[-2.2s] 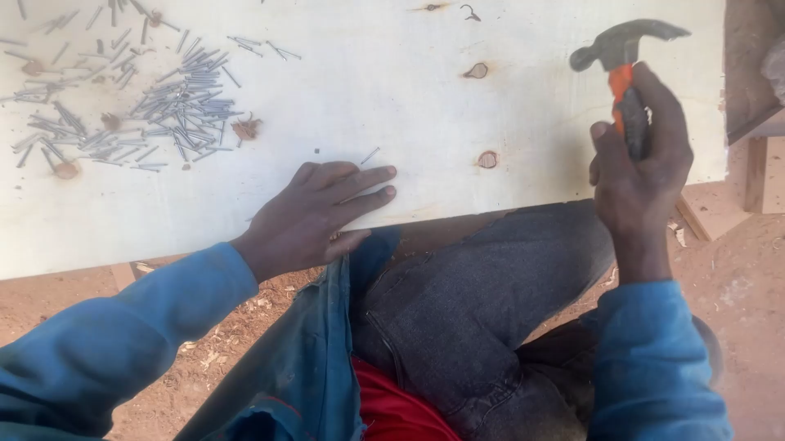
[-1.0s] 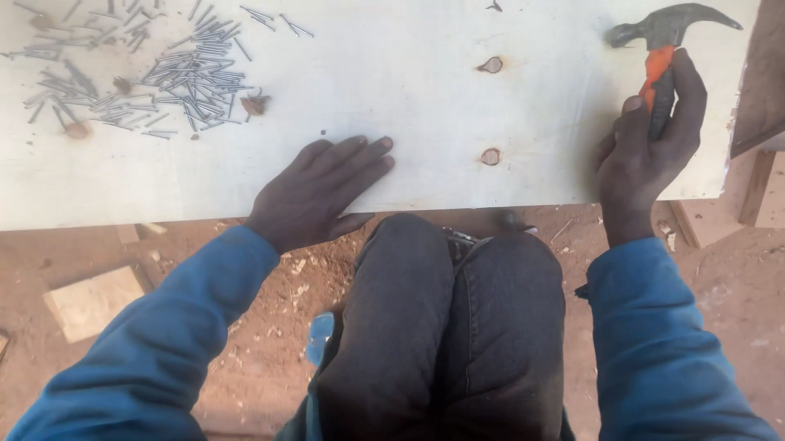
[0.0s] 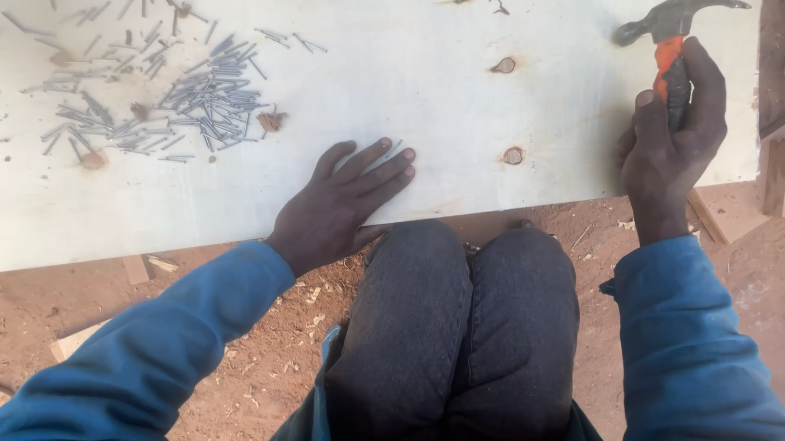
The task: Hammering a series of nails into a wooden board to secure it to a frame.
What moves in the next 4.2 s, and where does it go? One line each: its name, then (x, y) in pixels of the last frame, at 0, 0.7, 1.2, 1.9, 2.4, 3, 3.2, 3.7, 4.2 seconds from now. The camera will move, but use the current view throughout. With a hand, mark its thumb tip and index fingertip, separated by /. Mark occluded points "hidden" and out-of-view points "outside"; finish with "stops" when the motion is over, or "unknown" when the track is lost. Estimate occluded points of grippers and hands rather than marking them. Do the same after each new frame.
claw hammer with orange and black handle: (670, 55) (604, 312) (480, 238) (486, 219) (483, 230) (543, 127) (529, 48) (518, 43) (525, 47)
small steel nail: (395, 146) (395, 146) (395, 146) (395, 146) (395, 146) (395, 146) (395, 146) (395, 146) (409, 125)
left hand: (402, 233)/(412, 168) (412, 237)/(423, 170) (414, 237)/(425, 168) (416, 232)/(430, 160) (408, 219)/(428, 163) (406, 221)/(411, 164) (419, 228)/(397, 176) (418, 150)/(401, 137) (399, 118)/(386, 116)
right hand: (655, 101)/(687, 45) (571, 352)/(635, 325) (479, 275)/(496, 241) (487, 275)/(496, 221) (477, 264)/(492, 238) (539, 173)/(562, 113) (515, 91)/(544, 30) (500, 96)/(528, 34) (506, 99)/(534, 36)

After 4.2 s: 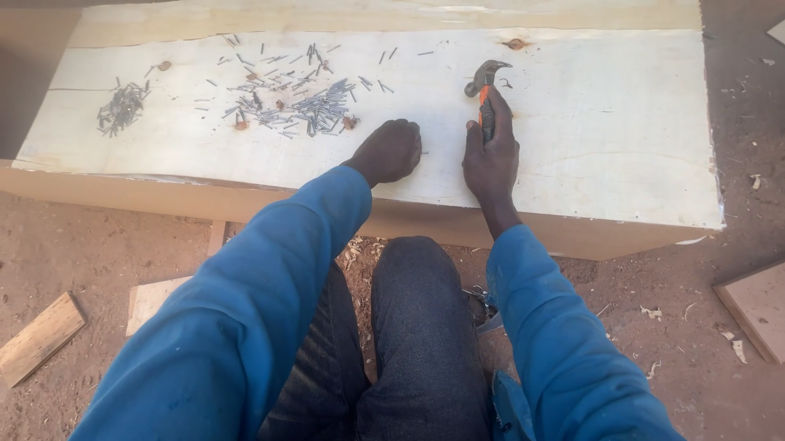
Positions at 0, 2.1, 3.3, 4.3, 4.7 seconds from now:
claw hammer with orange and black handle: (485, 96) (494, 107) (455, 92) (463, 97) (399, 178)
small steel nail: (423, 153) hidden (357, 161) (376, 172) (379, 175)
left hand: (416, 146)/(410, 146) (268, 438)/(271, 420) (351, 162)/(358, 164) (368, 169)/(375, 170) (372, 174)/(377, 180)
right hand: (474, 128)/(491, 90) (488, 140)/(502, 101) (450, 122)/(462, 84) (455, 128)/(473, 92) (402, 210)/(412, 169)

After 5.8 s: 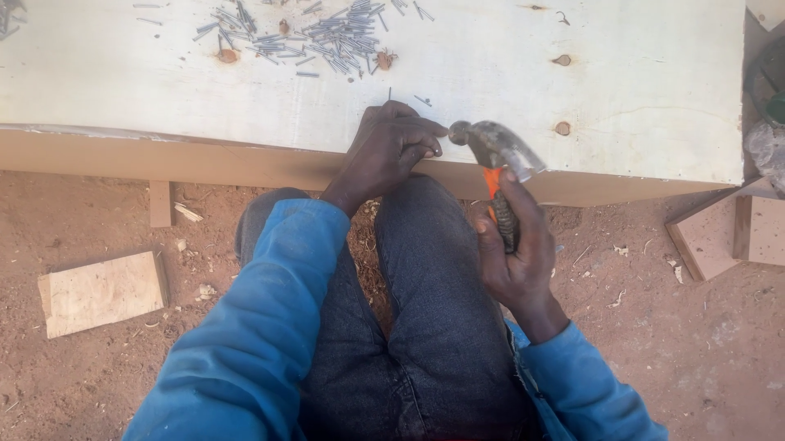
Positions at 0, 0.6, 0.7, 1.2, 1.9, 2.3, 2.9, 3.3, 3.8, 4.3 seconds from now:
claw hammer with orange and black handle: (494, 179) (497, 172) (495, 170) (467, 166) (458, 170) (450, 167) (462, 161) (456, 179) (528, 72) (535, 70)
left hand: (433, 150)/(434, 157) (422, 171)/(431, 140) (421, 169)/(432, 141) (425, 167)/(435, 143) (423, 168)/(433, 145) (423, 170)/(432, 143) (416, 170)/(433, 134) (420, 169)/(433, 135) (423, 177)/(435, 130) (446, 100)/(444, 98)
right hand: (484, 218)/(498, 176) (496, 209)/(508, 163) (498, 208)/(509, 161) (477, 205)/(479, 161) (475, 207)/(483, 165) (462, 208)/(462, 164) (465, 207)/(473, 161) (460, 212)/(472, 175) (516, 110)/(539, 66) (518, 105)/(545, 63)

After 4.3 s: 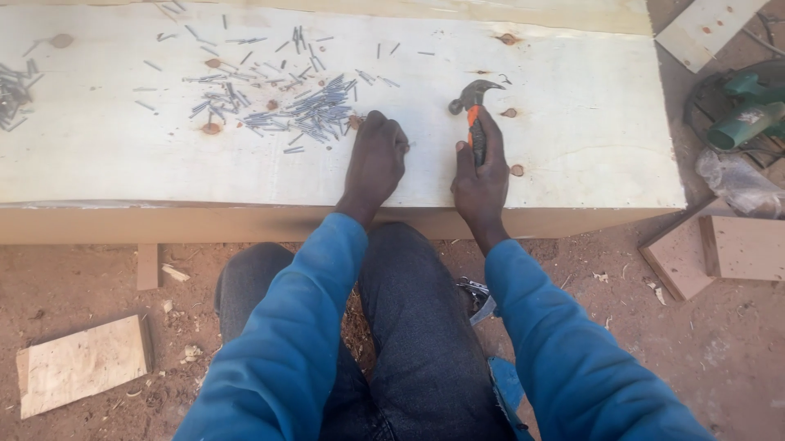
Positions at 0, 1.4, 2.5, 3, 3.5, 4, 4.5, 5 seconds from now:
claw hammer with orange and black handle: (473, 115) (471, 125) (467, 124) (367, 201) (358, 200) (347, 203) (365, 176) (357, 201)
small steel nail: hidden (302, 164) (322, 171) (332, 186) (331, 189) hidden hidden hidden
left hand: (404, 145)/(402, 143) (296, 165)/(301, 163) (313, 174)/(322, 172) (327, 183)/(330, 191) (328, 188)/(334, 191) (333, 188)/(332, 197) (326, 210)/(334, 164) (323, 204)/(331, 164)
right hand: (464, 145)/(482, 109) (465, 151)/(479, 115) (460, 158)/(478, 119) (381, 238)/(381, 194) (367, 241)/(368, 195) (364, 240)/(360, 202) (371, 224)/(373, 177) (364, 238)/(366, 202)

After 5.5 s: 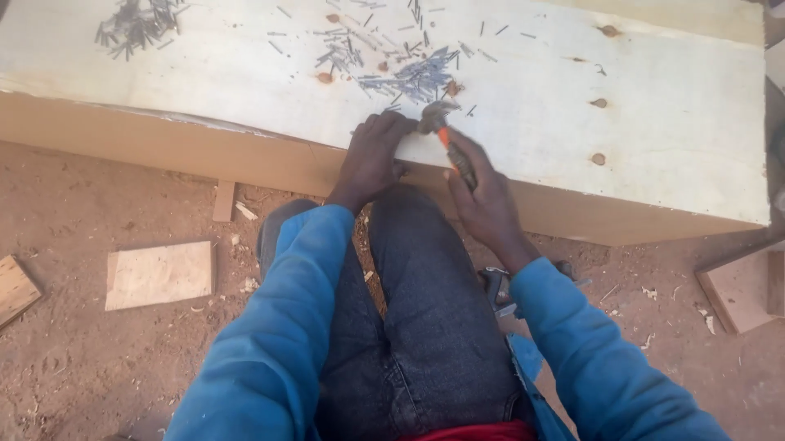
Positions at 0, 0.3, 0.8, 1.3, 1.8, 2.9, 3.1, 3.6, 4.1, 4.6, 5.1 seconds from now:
claw hammer with orange and black handle: (445, 137) (537, 82) (524, 77) (530, 83) (529, 77) (517, 82) (516, 83) (512, 80) stops
left hand: (406, 172)/(418, 132) (408, 179)/(412, 136) (436, 136)/(429, 137) (352, 61)/(351, 60) (343, 70)/(333, 41) (340, 71)/(333, 49) (326, 63)/(323, 40) (185, 35)/(197, 45) (205, 44)/(205, 42) (261, 61)/(260, 54) (285, 70)/(279, 53)
right hand: (450, 177)/(452, 135) (522, 112)/(542, 77) (511, 109)/(530, 72) (518, 114)/(536, 79) (519, 107)/(537, 71) (509, 109)/(524, 74) (508, 111)/(523, 76) (506, 108)/(518, 73) stops

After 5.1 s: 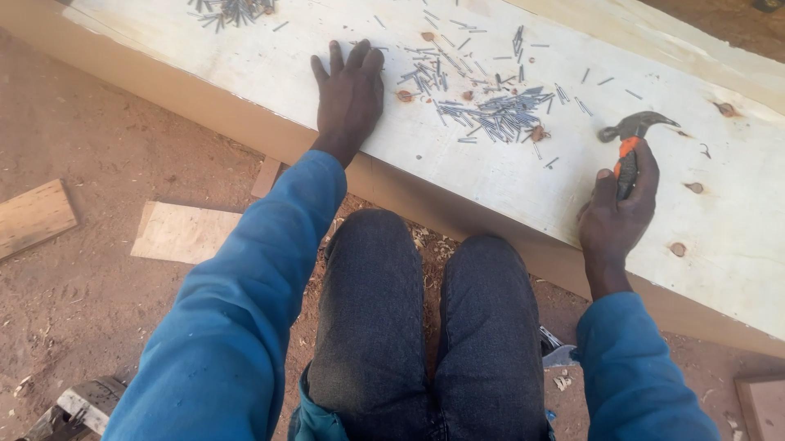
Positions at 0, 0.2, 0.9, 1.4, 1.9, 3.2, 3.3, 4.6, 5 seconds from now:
claw hammer with orange and black handle: (628, 148) (634, 150) (632, 158) (640, 159) (639, 157) (483, 176) (477, 176) (518, 185) (467, 191)
small steel nail: hidden hidden hidden hidden (413, 117) (429, 170) (428, 170) (444, 171) (442, 173)
left hand: (376, 76)/(375, 58) (380, 76)/(379, 63) (378, 81)/(377, 74) (377, 81)/(384, 81) (412, 123)/(410, 120) (427, 172)/(426, 171) (426, 171)/(426, 172) (445, 168)/(443, 171) (445, 170)/(442, 169)
right hand: (607, 179)/(637, 142) (614, 181)/(645, 146) (613, 187)/(642, 154) (620, 188)/(650, 156) (619, 185)/(651, 154) (473, 218)/(499, 172) (467, 221)/(494, 174) (503, 227)/(538, 182) (459, 232)/(480, 190)

